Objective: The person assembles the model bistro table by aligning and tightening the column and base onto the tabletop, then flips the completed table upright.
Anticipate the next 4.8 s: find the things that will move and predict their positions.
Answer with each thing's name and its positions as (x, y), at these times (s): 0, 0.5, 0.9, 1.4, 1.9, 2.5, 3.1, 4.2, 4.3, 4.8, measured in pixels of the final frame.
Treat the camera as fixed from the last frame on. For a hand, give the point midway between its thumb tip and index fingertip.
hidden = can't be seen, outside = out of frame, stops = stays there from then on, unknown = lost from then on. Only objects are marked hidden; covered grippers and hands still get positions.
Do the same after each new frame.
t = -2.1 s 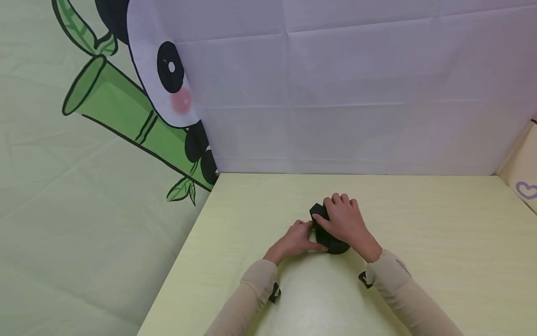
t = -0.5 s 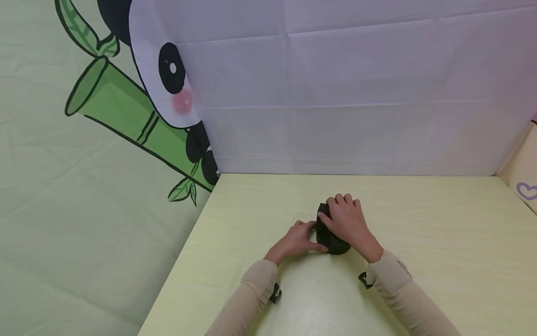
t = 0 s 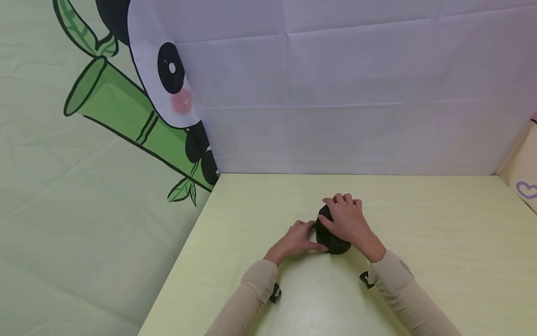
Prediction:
right hand: (316, 209) (320, 213) (322, 216) (321, 217) (320, 219) (319, 220) (317, 223) (313, 219) stops

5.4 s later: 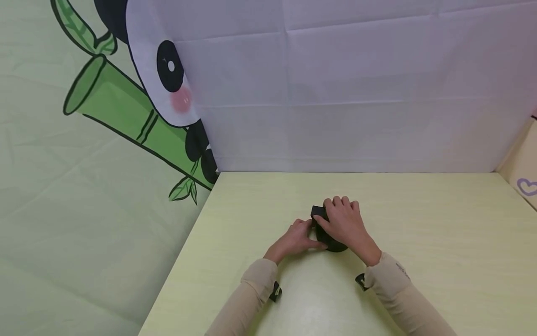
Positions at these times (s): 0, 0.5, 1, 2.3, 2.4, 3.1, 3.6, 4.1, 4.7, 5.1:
black three-legged table base: (331, 218) (327, 220) (332, 218) (337, 222) (337, 222) (337, 224) (337, 222) (340, 215) (345, 210) (346, 211)
black round tabletop: (333, 236) (330, 238) (335, 236) (336, 236) (337, 235) (336, 237) (336, 237) (340, 234) (345, 234) (347, 235)
left hand: (315, 233) (313, 234) (317, 234) (317, 236) (317, 236) (317, 236) (319, 236) (321, 231) stops
right hand: (314, 213) (313, 215) (317, 214) (358, 207) (356, 217) (340, 240) (339, 241) (344, 231) (358, 230) (355, 229)

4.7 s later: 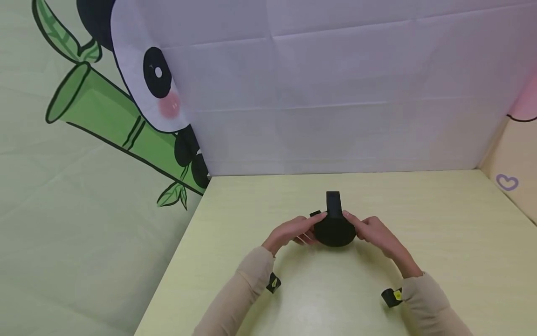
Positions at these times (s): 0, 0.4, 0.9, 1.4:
black three-legged table base: (333, 206) (333, 208) (336, 221) (338, 233)
black round tabletop: (334, 231) (335, 231) (337, 216) (339, 214)
left hand: (315, 227) (312, 225) (317, 216) (318, 214)
right hand: (346, 225) (343, 225) (343, 215) (344, 212)

